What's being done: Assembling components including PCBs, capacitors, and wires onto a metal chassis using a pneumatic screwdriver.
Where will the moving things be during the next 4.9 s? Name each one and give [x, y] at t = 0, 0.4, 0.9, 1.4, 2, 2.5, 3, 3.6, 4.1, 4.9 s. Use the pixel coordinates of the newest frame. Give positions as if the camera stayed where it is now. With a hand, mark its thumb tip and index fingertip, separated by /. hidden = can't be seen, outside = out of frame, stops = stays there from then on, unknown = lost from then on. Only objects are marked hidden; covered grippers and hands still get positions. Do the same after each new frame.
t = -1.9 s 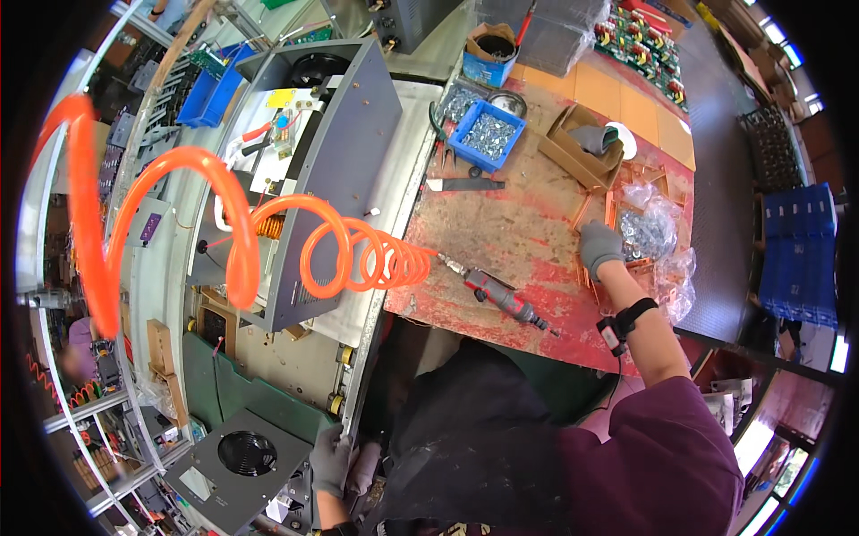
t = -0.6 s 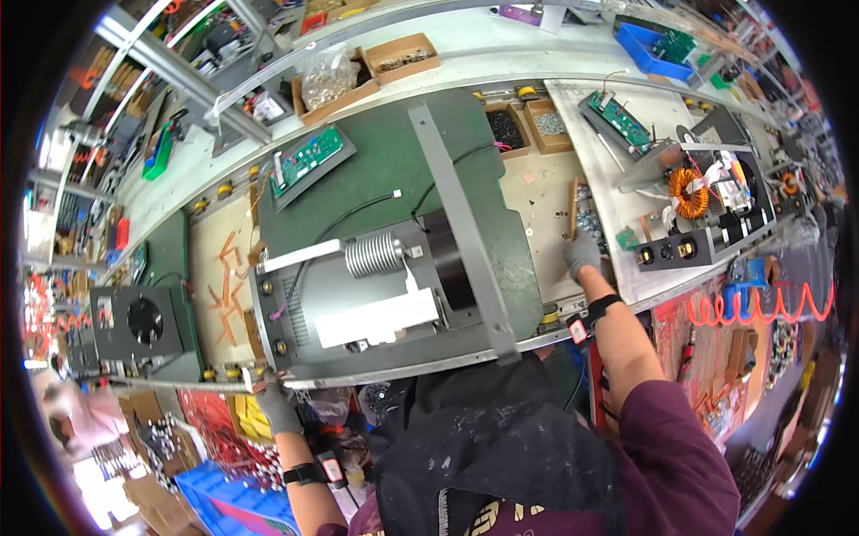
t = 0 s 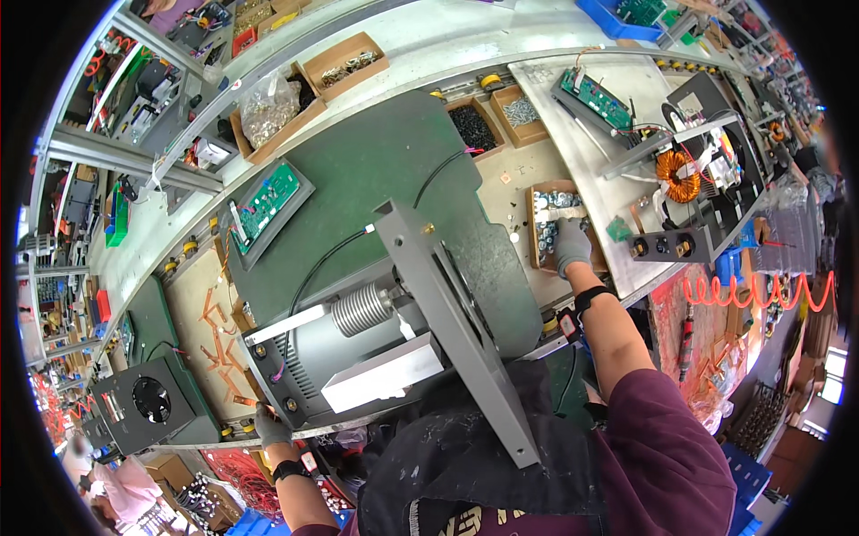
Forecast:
bent copper busbar: [246, 401] [254, 383] [282, 391] [288, 349] [325, 354] [317, 299] [315, 278] [329, 279] [355, 267] [408, 236]
left hand: [257, 402]/[268, 393] [270, 393]/[279, 383] [319, 396]/[305, 389] [292, 349]/[300, 342] [324, 360]/[335, 366] [316, 318]/[320, 324] [311, 306]/[308, 295] [318, 306]/[315, 289] [334, 303]/[329, 283] [342, 348]/[341, 347]
right hand: [560, 233]/[562, 223] [556, 245]/[554, 231] [594, 228]/[592, 217] [634, 302]/[628, 293] [355, 372]/[354, 357] [330, 323]/[330, 310] [330, 317]/[328, 312] [333, 312]/[340, 317] [398, 359]/[393, 341] [412, 367]/[402, 352]

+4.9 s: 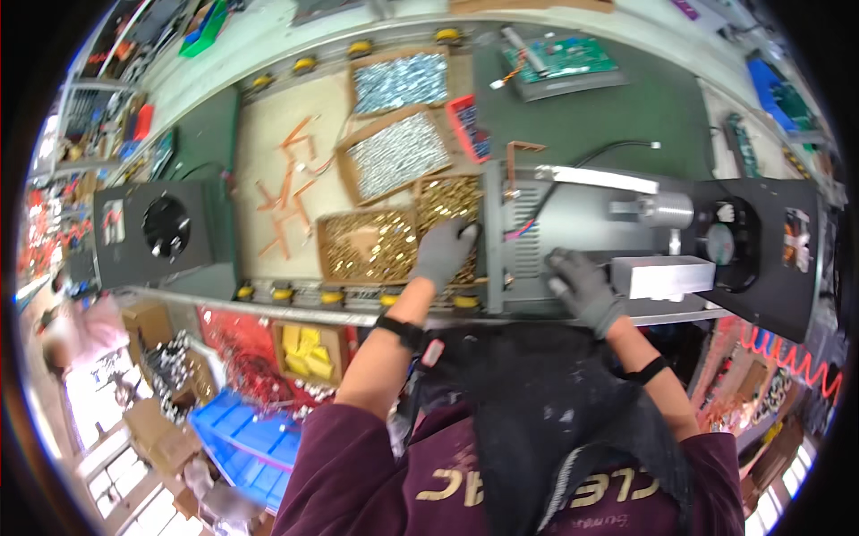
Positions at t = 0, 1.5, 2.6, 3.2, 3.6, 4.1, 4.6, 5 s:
bent copper busbar: [519, 147] [519, 147] [519, 147] [585, 169] [612, 230] [618, 227] [611, 226] [607, 218]
left hand: [469, 236]/[460, 235] [535, 190]/[535, 187] [539, 171]/[537, 149] [595, 174]/[585, 160] [602, 229]/[611, 209] [608, 224]/[611, 210] stops
right hand: [554, 284]/[549, 264] [639, 278]/[641, 264] [583, 207]/[578, 206] [643, 242]/[640, 230] [646, 240]/[651, 233] [666, 244]/[661, 232] [636, 234]/[638, 214] [634, 227]/[636, 208]

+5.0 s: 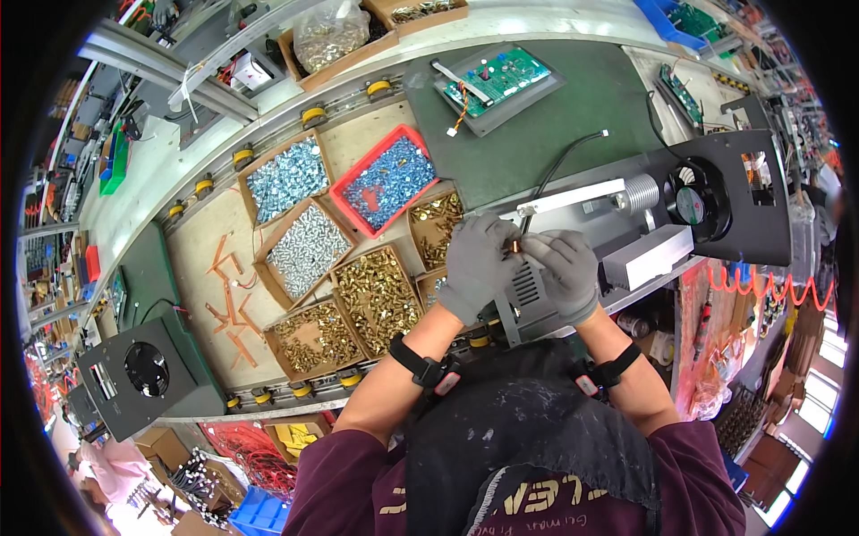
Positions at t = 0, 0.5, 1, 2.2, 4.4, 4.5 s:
bent copper busbar: [514, 247] [520, 244] [530, 246] [521, 246] [517, 210] [515, 210]
left hand: [517, 255]/[513, 238] [517, 251]/[511, 237] [516, 256]/[510, 242] [519, 254]/[511, 240] [517, 222]/[499, 211] [520, 219]/[500, 208]
right hand: [537, 255]/[532, 238] [533, 244]/[538, 225] [576, 239]/[570, 224] [547, 248]/[540, 236] [541, 196]/[542, 213] [541, 196]/[542, 213]

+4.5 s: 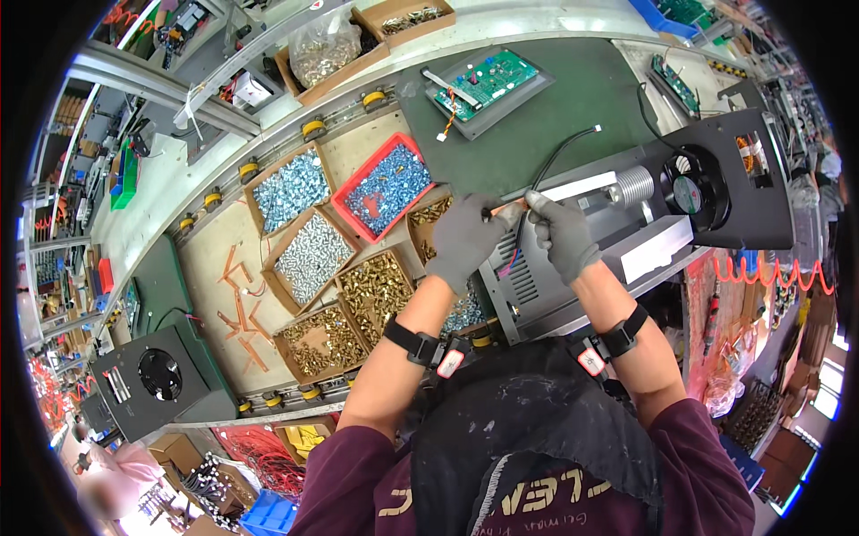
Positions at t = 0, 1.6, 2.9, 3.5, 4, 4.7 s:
red pneumatic screwdriver: hidden [731, 321] [685, 191] [596, 172] [592, 176] [596, 185]
left hand: [512, 217]/[493, 208] [444, 287]/[449, 287] [520, 283]/[521, 267] [522, 219]/[526, 210] [524, 229]/[533, 213] [512, 235]/[526, 226]
right hand: [532, 194]/[534, 211] [675, 321]/[662, 321] [701, 203]/[667, 139] [568, 194]/[556, 153] [556, 205]/[552, 182] [551, 210]/[555, 199]

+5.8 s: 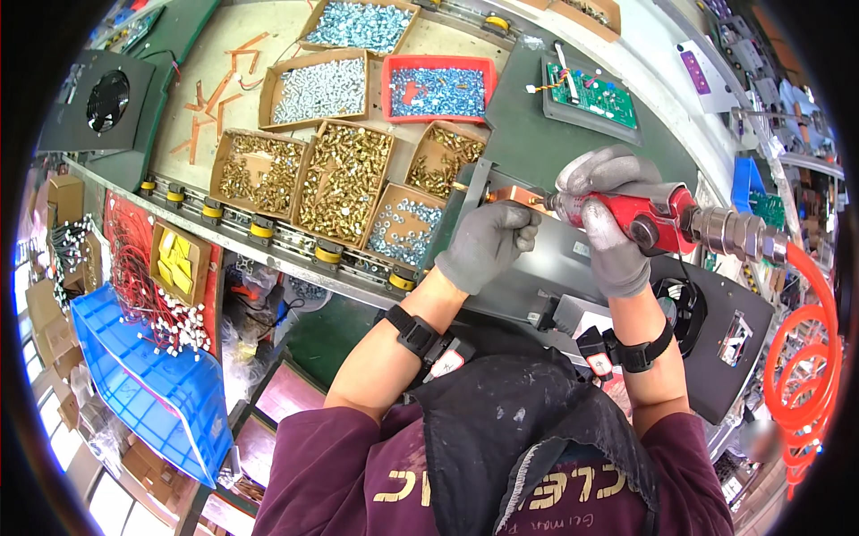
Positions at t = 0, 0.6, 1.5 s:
red pneumatic screwdriver: [634, 217] [651, 193] hidden
left hand: [522, 211]/[531, 212] [457, 191]/[444, 171] [464, 201]/[448, 175]
right hand: [579, 199]/[595, 191] [603, 191]/[622, 162] [612, 412]/[630, 406]

